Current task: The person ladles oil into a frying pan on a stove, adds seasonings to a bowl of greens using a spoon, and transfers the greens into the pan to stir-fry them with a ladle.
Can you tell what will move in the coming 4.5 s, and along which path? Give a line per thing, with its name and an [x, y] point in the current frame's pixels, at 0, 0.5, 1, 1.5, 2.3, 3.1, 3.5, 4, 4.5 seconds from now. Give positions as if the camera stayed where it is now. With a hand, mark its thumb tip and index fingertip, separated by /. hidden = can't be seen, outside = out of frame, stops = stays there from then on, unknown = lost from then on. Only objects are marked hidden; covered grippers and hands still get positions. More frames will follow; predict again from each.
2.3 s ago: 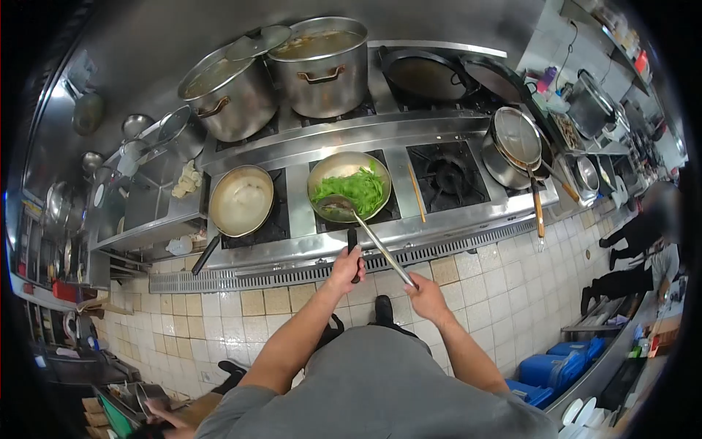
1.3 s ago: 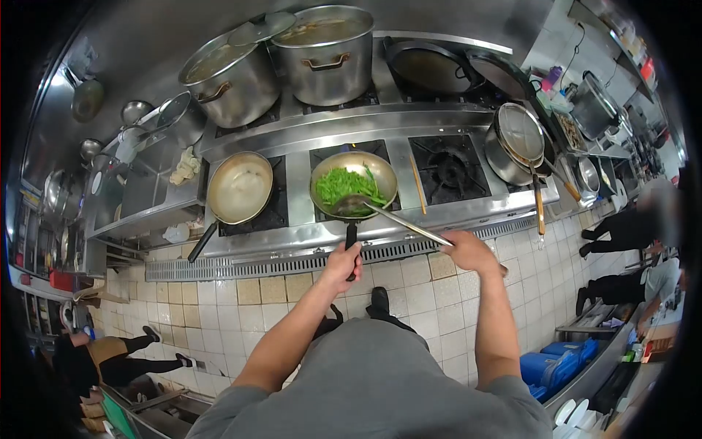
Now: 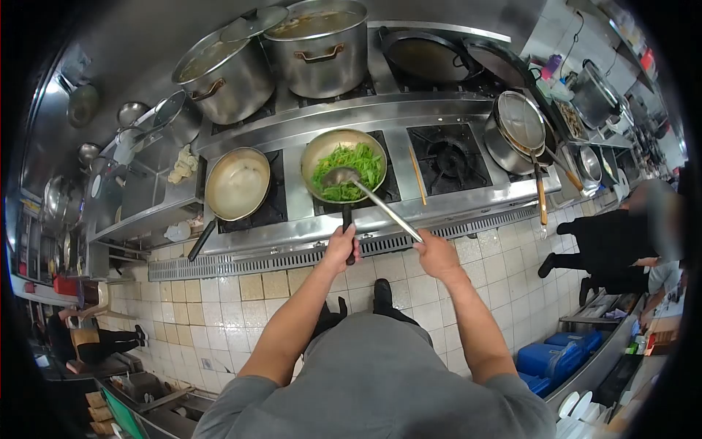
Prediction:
frying pan with black handle: [343, 168] [349, 188] [346, 180] [350, 192] [348, 167] [347, 167] [348, 166] [347, 180] [344, 168]
long steel ladle with wooden grip: [386, 209] [397, 213] [408, 218] [411, 238] [384, 190] [380, 196] [380, 202] [418, 218] [381, 222]
left hand: [355, 226]/[355, 232] [361, 254]/[362, 261] [362, 231]/[362, 241] [366, 252]/[366, 263] [355, 226]/[355, 232] [356, 232]/[358, 236] [357, 227]/[359, 231] [359, 235]/[358, 244] [361, 222]/[359, 228]
right hand: [420, 246]/[423, 235] [424, 243]/[428, 235] [443, 242]/[445, 238] [446, 261]/[445, 250] [407, 237]/[410, 225] [403, 241]/[407, 223] [406, 242]/[408, 227] [453, 239]/[447, 230] [415, 270]/[417, 253]

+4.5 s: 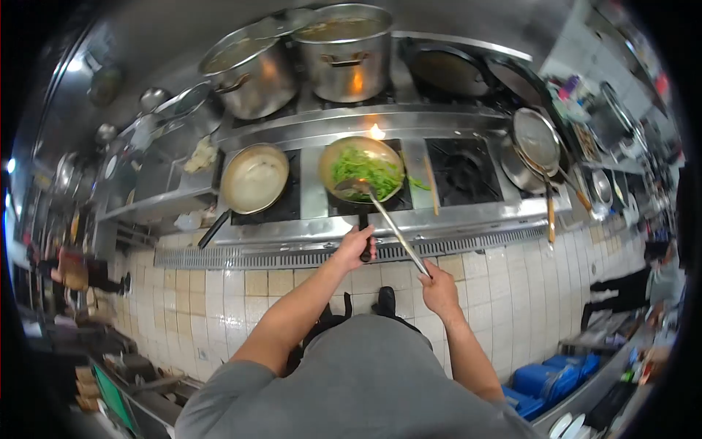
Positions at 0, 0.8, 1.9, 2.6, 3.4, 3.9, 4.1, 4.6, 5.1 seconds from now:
frying pan with black handle: [361, 171] [370, 167] [367, 164] [366, 163] [366, 164] [365, 163] [365, 164] [356, 168] [346, 174]
long steel ladle with wooden grip: [393, 226] [376, 219] [380, 214] [383, 212] [382, 211] [383, 212] [383, 213] [379, 222] [365, 217]
small sprig of greens: [418, 183] [413, 177] [401, 139] [407, 161] [404, 151] [403, 145] [402, 142] hidden hidden
left hand: [374, 225]/[371, 231] [375, 237]/[377, 242] [383, 234]/[386, 239] [388, 233]/[391, 237] [388, 234]/[392, 236] [388, 233]/[391, 236] [388, 234]/[392, 238] [389, 234]/[390, 238] [367, 239]/[365, 246]
right hand: [422, 276]/[425, 260] [417, 188]/[418, 185] [399, 145]/[403, 147] [407, 169]/[408, 159] [402, 140]/[399, 135] [416, 157]/[415, 155] [406, 147]/[407, 145] [393, 268]/[389, 257] [375, 262]/[379, 247]

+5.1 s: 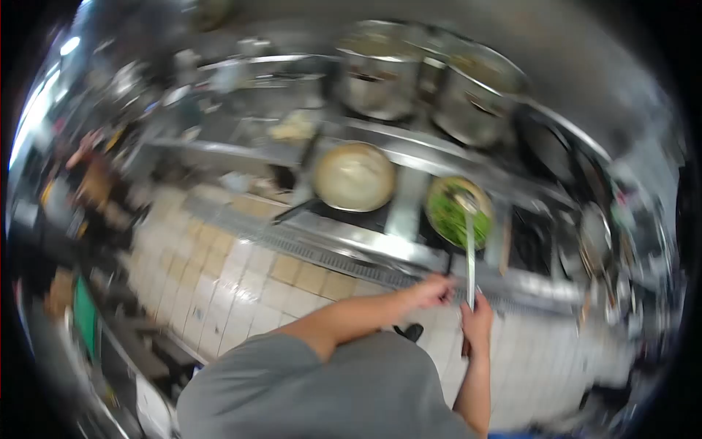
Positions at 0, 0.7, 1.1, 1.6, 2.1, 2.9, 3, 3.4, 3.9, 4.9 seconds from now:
frying pan with black handle: [460, 214] [471, 228] [472, 223] [471, 235] [471, 236] [476, 229] [472, 236] [469, 238] [470, 223] [474, 241]
long steel ladle with wooden grip: [471, 261] [496, 276] [492, 272] [495, 280] [504, 298] [501, 283] [497, 279] [503, 301] [479, 279] [496, 280]
pile of leafy greens: [457, 219] [459, 227] [460, 226] [466, 213] [453, 235] [461, 224] [464, 210] [456, 235] [460, 221] [473, 208]
left hand: [456, 279]/[453, 285] [464, 276]/[461, 283] [457, 273]/[451, 277] [450, 292]/[445, 298] [458, 282]/[452, 288] [460, 280]/[455, 286] [452, 293]/[447, 301] [455, 286]/[450, 294] [455, 276]/[450, 282] [453, 298]/[447, 302]
right hand: [465, 304]/[471, 291] [493, 321]/[497, 314] [489, 322]/[492, 319] [504, 312]/[507, 307] [519, 327]/[520, 322] [509, 313]/[511, 309] [502, 309]/[504, 305] [517, 327]/[517, 318] [489, 323]/[494, 312] [501, 313]/[505, 304]

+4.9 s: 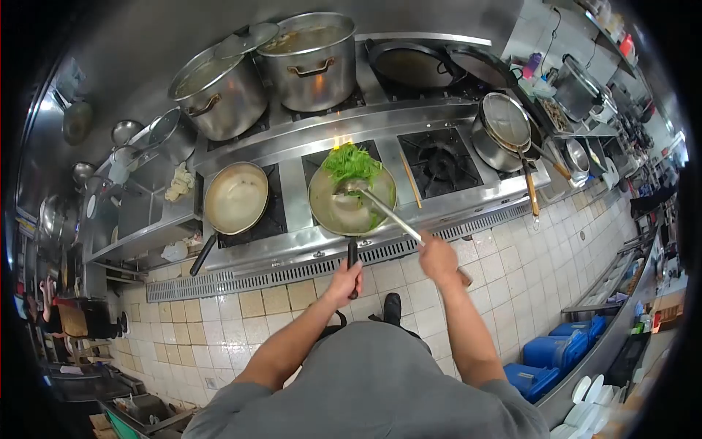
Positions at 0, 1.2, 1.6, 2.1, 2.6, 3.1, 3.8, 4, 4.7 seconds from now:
frying pan with black handle: [352, 196] [345, 184] [342, 177] [341, 178] [342, 174] [346, 192] [345, 197] [341, 181] [346, 176]
long steel ladle with wooden grip: [397, 221] [402, 219] [382, 231] [403, 221] [389, 212] [395, 217] [396, 217] [385, 232] [391, 231]
pile of leafy greens: [352, 165] [338, 187] [337, 178] [338, 186] [343, 184] [346, 165] [344, 169] [341, 183] [347, 176]
left hand: [362, 261]/[360, 266] [354, 237]/[353, 245] [353, 231]/[351, 238] [349, 229]/[347, 234] [352, 226]/[350, 233] [356, 256]/[355, 266] [357, 257]/[356, 267] [354, 236]/[353, 245] [355, 235]/[356, 243]
right hand: [421, 249]/[423, 239] [432, 243]/[428, 230] [410, 271]/[413, 256] [431, 250]/[429, 235] [417, 248]/[419, 236] [418, 240]/[421, 233] [417, 242]/[420, 229] [416, 264]/[417, 250] [419, 264]/[419, 250]

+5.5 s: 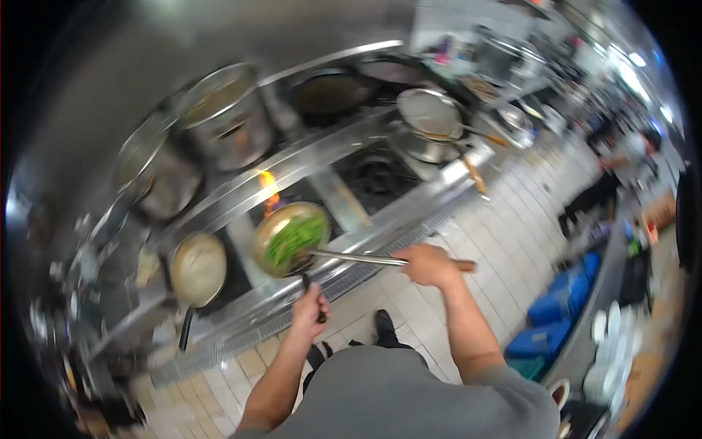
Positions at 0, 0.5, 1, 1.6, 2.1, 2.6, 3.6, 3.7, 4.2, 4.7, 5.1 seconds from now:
frying pan with black handle: [292, 239] [286, 228] [291, 242] [280, 227] [280, 228] [285, 230] [283, 227] [284, 229] [288, 233] [279, 222] [279, 222]
long steel ladle with wooden grip: [367, 259] [350, 255] [342, 253] [330, 252] [330, 243] [341, 243] [327, 259] [340, 259] [333, 251] [323, 249] [323, 235]
pile of leafy greens: [295, 239] [293, 228] [279, 221] [278, 234] [276, 236] [278, 234] [283, 228] [284, 233] [281, 218] [278, 220] [276, 231]
left hand: [314, 282]/[318, 291] [311, 278]/[311, 285] [322, 296]/[322, 302] [305, 286]/[308, 290] [300, 285]/[303, 289] [305, 281]/[307, 288] [308, 281]/[311, 289] [308, 280]/[311, 288] [315, 293]/[318, 299] [290, 292]/[307, 294] [286, 350]/[280, 349]
right hand: [404, 268]/[395, 259] [384, 270]/[377, 260] [371, 270]/[372, 261] [372, 274]/[367, 259] [373, 264]/[366, 251] [377, 253]/[372, 244] [370, 280]/[365, 267] [382, 277]/[375, 263] [367, 271]/[364, 257] [359, 269]/[354, 255] [356, 263]/[352, 248]

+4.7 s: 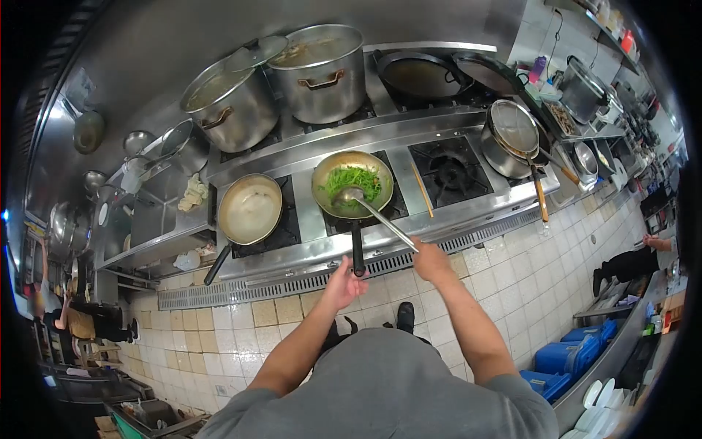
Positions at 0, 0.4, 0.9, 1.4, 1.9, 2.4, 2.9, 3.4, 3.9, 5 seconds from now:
long steel ladle with wooden grip: [388, 225] [393, 212] [399, 212] [383, 218] [385, 219] [395, 214] [393, 217] [388, 222] [421, 228] [407, 238]
pile of leafy greens: [353, 183] [347, 194] [348, 196] [348, 188] [352, 189] [354, 200] [353, 196] [358, 199] [358, 202] [355, 194]
left hand: [343, 257]/[358, 264] [312, 313]/[306, 310] [299, 337]/[299, 341] [363, 260]/[364, 260] [348, 260]/[349, 262] [344, 258]/[345, 260] [352, 255]/[352, 259] [349, 253]/[351, 257] [363, 246]/[364, 255] [362, 251]/[362, 259]
right hand: [417, 255]/[416, 239] [416, 248]/[416, 233] [432, 246]/[430, 230] [411, 252]/[411, 235] [415, 244]/[408, 224] [421, 245]/[416, 225] [400, 251]/[406, 237] [413, 245]/[409, 229] [454, 245]/[451, 239] [436, 264]/[434, 251]

